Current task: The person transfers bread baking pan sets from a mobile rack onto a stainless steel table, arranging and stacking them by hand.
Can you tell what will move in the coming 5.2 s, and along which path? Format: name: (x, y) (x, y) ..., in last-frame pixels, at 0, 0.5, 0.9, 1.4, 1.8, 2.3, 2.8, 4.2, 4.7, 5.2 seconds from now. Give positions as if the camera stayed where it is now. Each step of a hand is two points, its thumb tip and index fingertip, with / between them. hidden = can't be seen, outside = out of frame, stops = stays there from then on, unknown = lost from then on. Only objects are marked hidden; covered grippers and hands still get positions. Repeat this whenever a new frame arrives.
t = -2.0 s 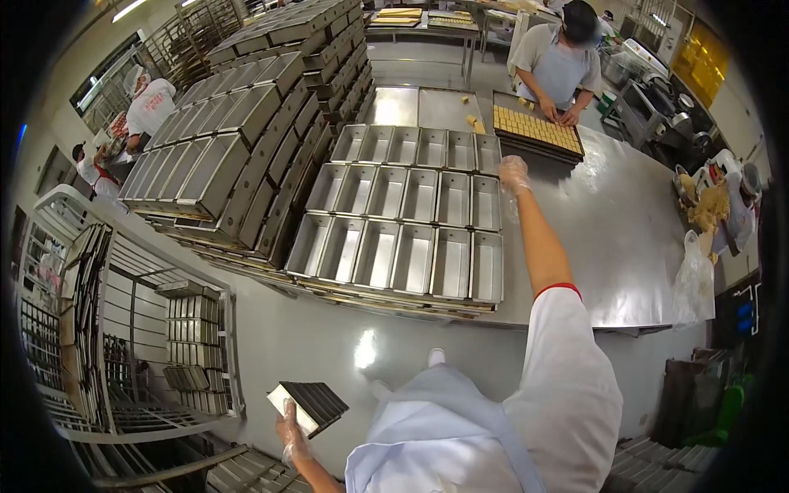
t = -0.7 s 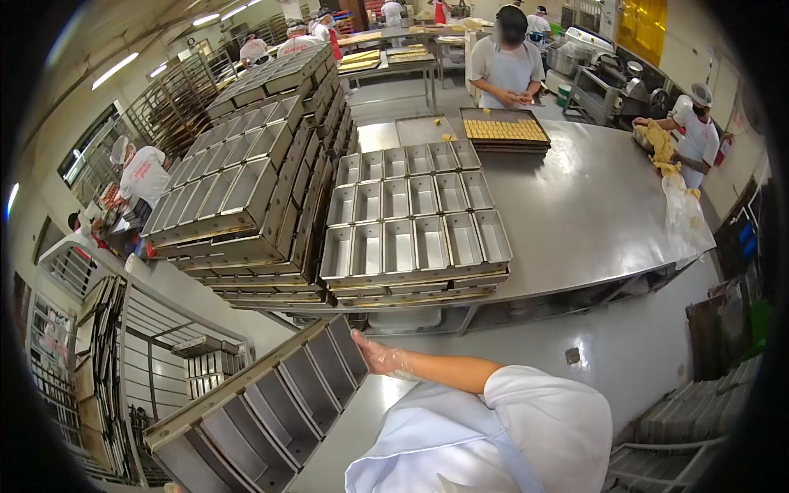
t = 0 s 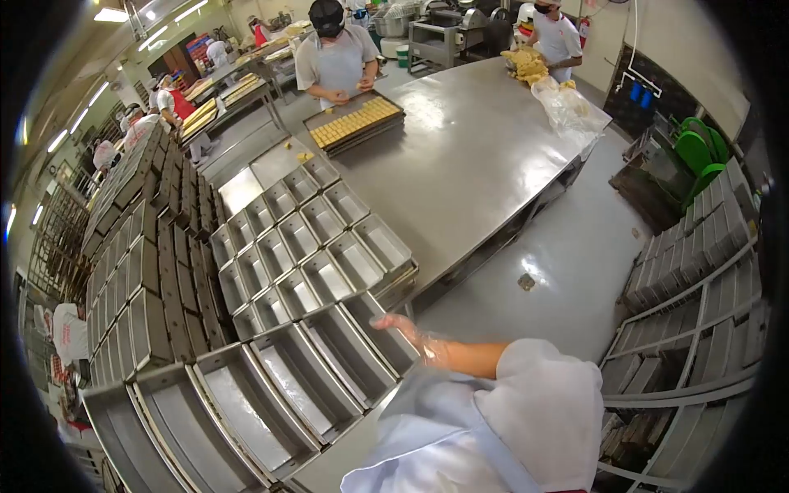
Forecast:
six-loaf metal baking pan set: (265, 401) (263, 265) (264, 252) (260, 268) (259, 279) (254, 280) (251, 283) (290, 305) stops
left hand: (231, 471)/(217, 438) (277, 378)/(262, 350) (282, 317)/(238, 303) (223, 319)/(230, 301) (227, 330)/(230, 308) (223, 319)/(222, 314) (244, 374)/(231, 364) (259, 400)/(240, 387) outside outside
right hand: (379, 323)/(366, 328) (385, 309)/(375, 281) (335, 309)/(324, 305) (321, 309)/(312, 305) (274, 295)/(282, 287) (269, 296)/(273, 274) (266, 300)/(270, 275) (229, 344)/(225, 331) (262, 449)/(261, 439) (315, 483)/(316, 479)

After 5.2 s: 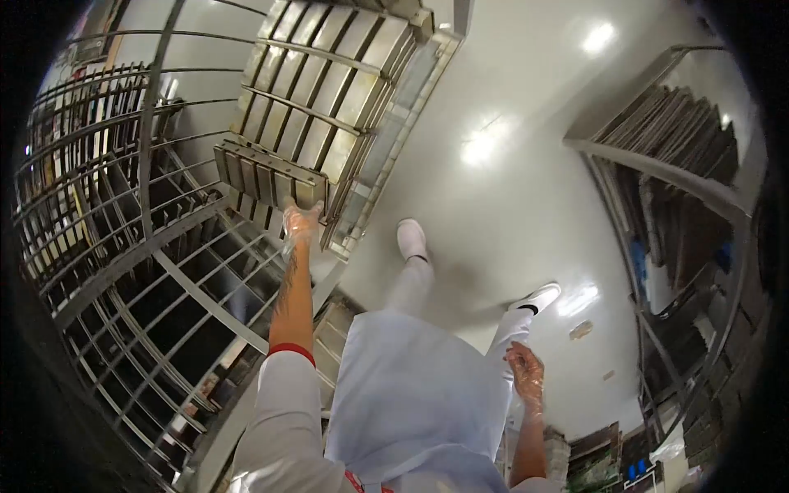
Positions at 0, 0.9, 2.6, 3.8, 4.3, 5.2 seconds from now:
six-loaf metal baking pan set: (271, 176) (375, 327) (519, 443) outside hidden hidden
six-loaf metal baking pan set: (397, 10) (397, 10) (385, 306) (600, 337) (638, 366) (565, 427)
left hand: (323, 209)/(298, 208) (384, 369)/(370, 325) (380, 352)/(406, 333) (641, 360)/(628, 345) (668, 407)/(654, 376) (584, 450)/(565, 424)
right hand: (514, 358)/(517, 345) (431, 382)/(434, 349) (512, 451)/(526, 446) outside outside unknown

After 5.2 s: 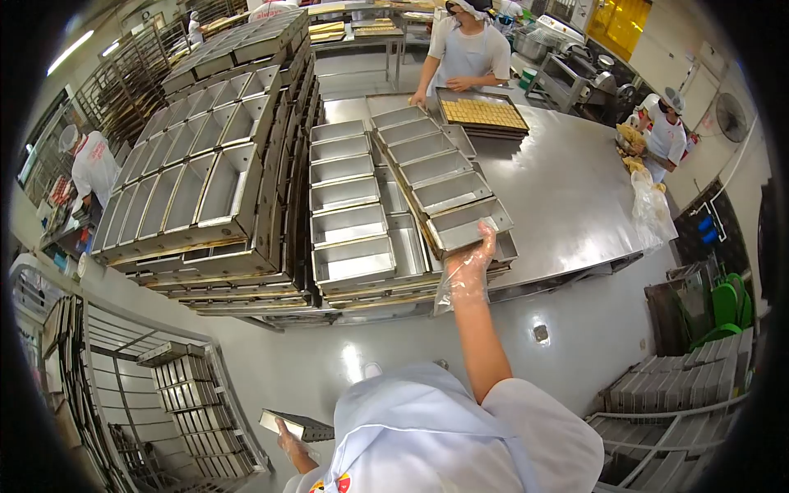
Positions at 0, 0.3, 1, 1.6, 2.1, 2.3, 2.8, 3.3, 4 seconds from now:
six-loaf metal baking pan set: (438, 176) (430, 181) (418, 190) stops
six-loaf metal baking pan set: (297, 426) (305, 427) (308, 408) (319, 400) (322, 392) (319, 390) (425, 359) (569, 354) (622, 308)
left hand: (278, 420)/(288, 424) (285, 425)/(294, 433) (294, 404)/(293, 413) (304, 396)/(306, 403) (321, 389)/(304, 392) (307, 386)/(287, 388) (431, 374)/(405, 355) (551, 363)/(532, 351) (609, 257)/(606, 262)
right hand: (484, 225)/(473, 211) (473, 224)/(461, 219) (447, 279)/(448, 259) (432, 271)/(426, 267) (424, 328)/(422, 310) (434, 327)/(429, 314) (483, 357)/(486, 353) (523, 383)/(518, 383) (575, 367)/(568, 351)

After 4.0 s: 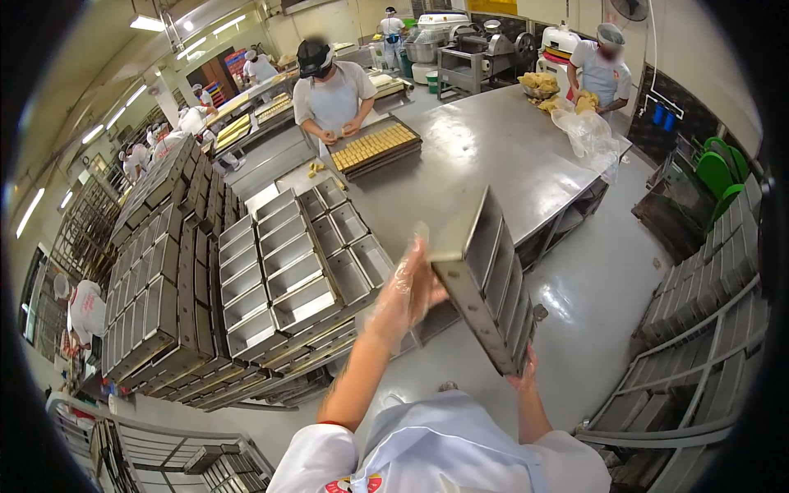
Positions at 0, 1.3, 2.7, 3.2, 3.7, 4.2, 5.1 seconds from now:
six-loaf metal baking pan set: (488, 286) (342, 219) (337, 228) stops
left hand: (417, 246)/(441, 247) (304, 314)/(296, 304) (302, 314)/(308, 302) (307, 317)/(308, 303) (300, 372)/(288, 355) (375, 382)/(369, 376) (188, 464)/(185, 454)
right hand: (529, 351)/(518, 336) (376, 242)/(382, 244) (384, 248)/(386, 234) (378, 248)/(380, 234) (472, 239)/(438, 211) (369, 277)/(322, 257) outside

